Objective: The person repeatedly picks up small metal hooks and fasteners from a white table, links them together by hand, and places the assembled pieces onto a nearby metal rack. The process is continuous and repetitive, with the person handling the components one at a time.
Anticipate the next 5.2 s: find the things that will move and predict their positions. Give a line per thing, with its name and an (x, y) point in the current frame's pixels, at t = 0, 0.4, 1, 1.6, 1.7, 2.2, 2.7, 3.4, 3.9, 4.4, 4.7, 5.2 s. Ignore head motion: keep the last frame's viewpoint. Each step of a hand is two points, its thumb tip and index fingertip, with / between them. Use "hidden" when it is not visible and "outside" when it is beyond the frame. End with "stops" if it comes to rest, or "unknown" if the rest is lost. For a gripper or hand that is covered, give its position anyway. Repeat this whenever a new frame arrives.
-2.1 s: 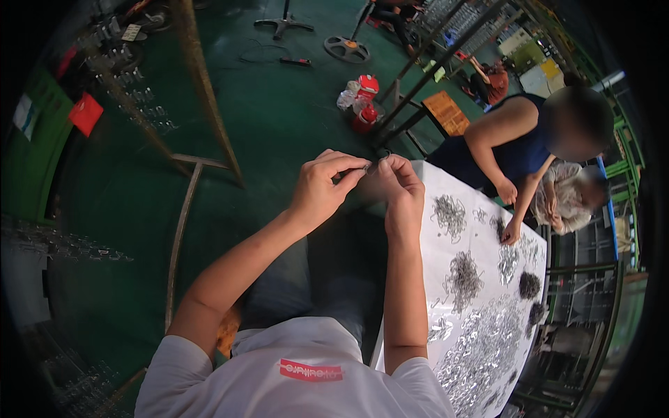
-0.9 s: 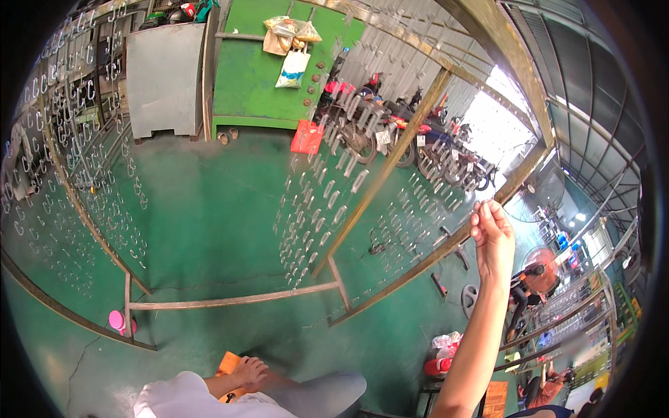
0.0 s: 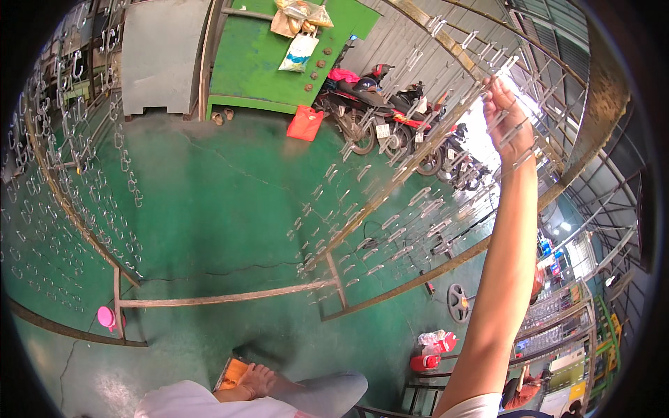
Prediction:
long chain of linked metal hooks and clips: (366, 172) (350, 157) (363, 142) (364, 143) (362, 153) (362, 153) (301, 244) (293, 242) (300, 246) hidden hidden hidden
left hand: (274, 382)/(271, 374) (274, 383)/(270, 375) (274, 383)/(269, 376) (274, 383)/(269, 376) (273, 382)/(269, 375) (268, 317)/(268, 312) (289, 261)/(287, 253) (278, 266)/(278, 261) (285, 286)/(286, 281) (361, 391)/(368, 387) outside outside
right hand: (497, 80)/(489, 77) (498, 51)/(491, 44) (490, 27)/(484, 20) (486, 36)/(478, 27) (493, 54)/(484, 44) (456, 275)/(452, 269) (423, 362)/(422, 360) (395, 367)/(394, 366) (394, 381)/(392, 379) (372, 407)/(382, 402) outside outside

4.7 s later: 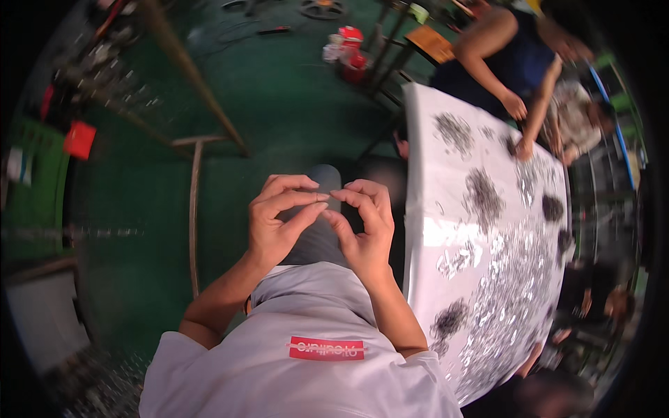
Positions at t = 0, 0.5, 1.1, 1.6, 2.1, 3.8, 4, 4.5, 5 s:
short chain of linked metal hooks and clips: (326, 201) (410, 224) (417, 282) (414, 274) (422, 269) (416, 248) (412, 246) stops
left hand: (318, 208)/(321, 196) (393, 230)/(404, 224) (441, 256)/(446, 254) (432, 262)/(432, 260) (421, 266)/(425, 262) (408, 248)/(414, 245) stops
right hand: (329, 212)/(336, 196) (405, 232)/(416, 228) (412, 287)/(417, 288) (415, 281)/(419, 282) (414, 271)/(420, 274) (441, 277)/(444, 273) (442, 287)/(444, 285) (450, 284)/(451, 286) (450, 275)/(452, 278)

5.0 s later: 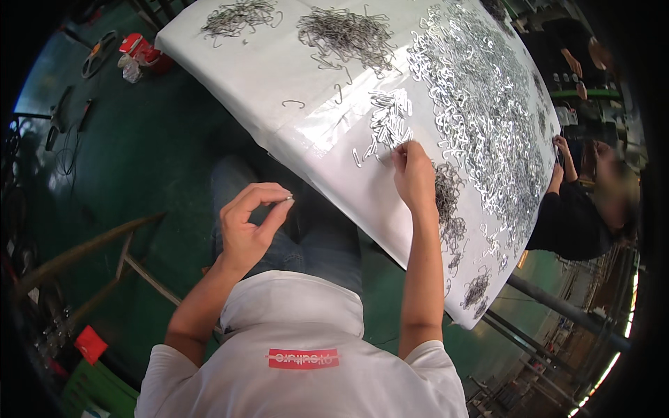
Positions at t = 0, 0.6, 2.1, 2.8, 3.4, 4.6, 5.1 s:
short chain of linked metal hooks and clips: (291, 198) (292, 192) (290, 197) (301, 210) (316, 211) (343, 223) (326, 209)
left hand: (285, 203)/(285, 195) (290, 198)/(285, 191) (287, 201)/(284, 197) (296, 213)/(294, 210) (308, 214)/(309, 209) (351, 160)/(352, 155) (329, 191)/(329, 184)
right hand: (391, 151)/(397, 151) (350, 100)/(357, 101) (371, 84)/(379, 72) (276, 80)/(290, 74) (333, 184)/(329, 184) (343, 226)/(346, 225) (329, 216)/(334, 215)

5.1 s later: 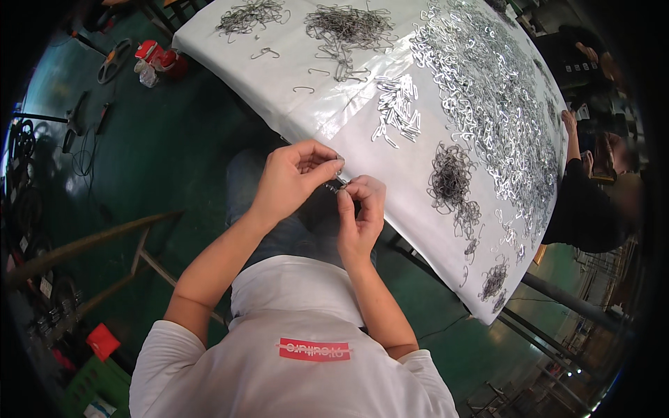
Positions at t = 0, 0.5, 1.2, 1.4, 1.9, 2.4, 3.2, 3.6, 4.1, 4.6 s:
short chain of linked metal hooks and clips: (337, 185) (334, 171) (324, 178) (321, 176) (334, 179) (336, 180) (352, 188) (366, 191) (360, 201) (351, 193)
left hand: (339, 164)/(338, 159) (328, 175)/(328, 166) (315, 185)/(318, 177) (316, 183)/(316, 175) (328, 184)/(328, 176) (331, 185)/(330, 177) (344, 192)/(346, 184) (355, 180)/(363, 168) (387, 148)/(387, 142) (354, 182)/(356, 174)
right hand: (340, 192)/(345, 191) (352, 160)/(357, 150) (337, 85)/(340, 84) (327, 71)/(327, 69) (329, 80)/(331, 77) (349, 136)/(349, 135) (360, 189)/(363, 188) (371, 196)/(376, 194) (365, 206)/(369, 205) (350, 198)/(356, 196)

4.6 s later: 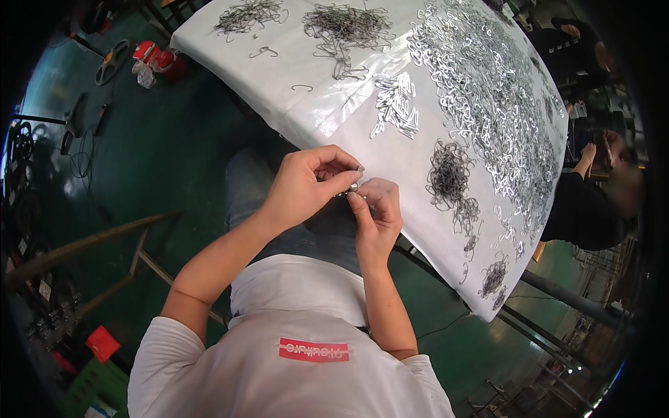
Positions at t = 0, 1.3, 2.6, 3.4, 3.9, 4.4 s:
short chain of linked metal hooks and clips: (350, 190) (327, 178) (352, 194) (347, 173) (328, 174) (325, 175)
left hand: (353, 178)/(355, 170) (326, 183)/(327, 174) (379, 122)/(372, 117) (339, 172)/(342, 162) (326, 179)/(327, 170) (323, 180)/(325, 172)
right hand: (349, 195)/(355, 193) (357, 84)/(358, 87) (356, 199)/(363, 199) (336, 186)/(344, 178) (356, 78)/(358, 75) (357, 84)/(360, 80)

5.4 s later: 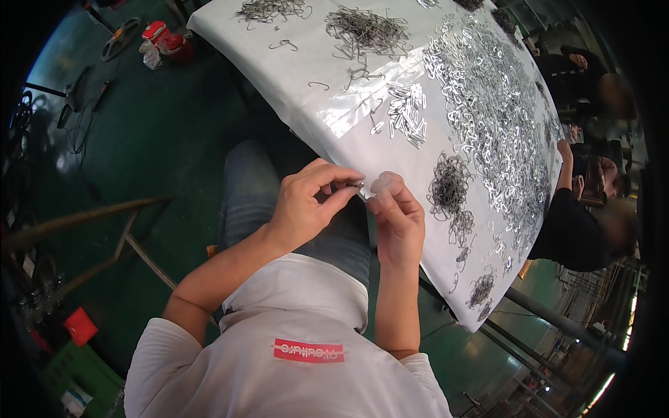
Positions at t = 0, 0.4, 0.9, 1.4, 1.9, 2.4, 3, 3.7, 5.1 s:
short chain of linked metal hooks and clips: (359, 185) (364, 188) (372, 203) (359, 190) (364, 178) (351, 173) (357, 186) (361, 195) (350, 169)
left hand: (352, 189)/(358, 175) (358, 187)/(366, 166) (388, 133)/(389, 128) (373, 147)/(376, 141) (361, 175)/(367, 165) (346, 178)/(352, 167) (348, 186)/(353, 165) (373, 132)/(371, 128) (346, 176)/(348, 167)
right hand: (378, 192)/(379, 192) (374, 195)/(380, 192) (371, 208)/(376, 207) (363, 196)/(368, 194) (356, 189)/(359, 186) (369, 118)/(376, 120) (376, 182)/(371, 181) (371, 198)/(374, 197) (383, 112)/(388, 117)

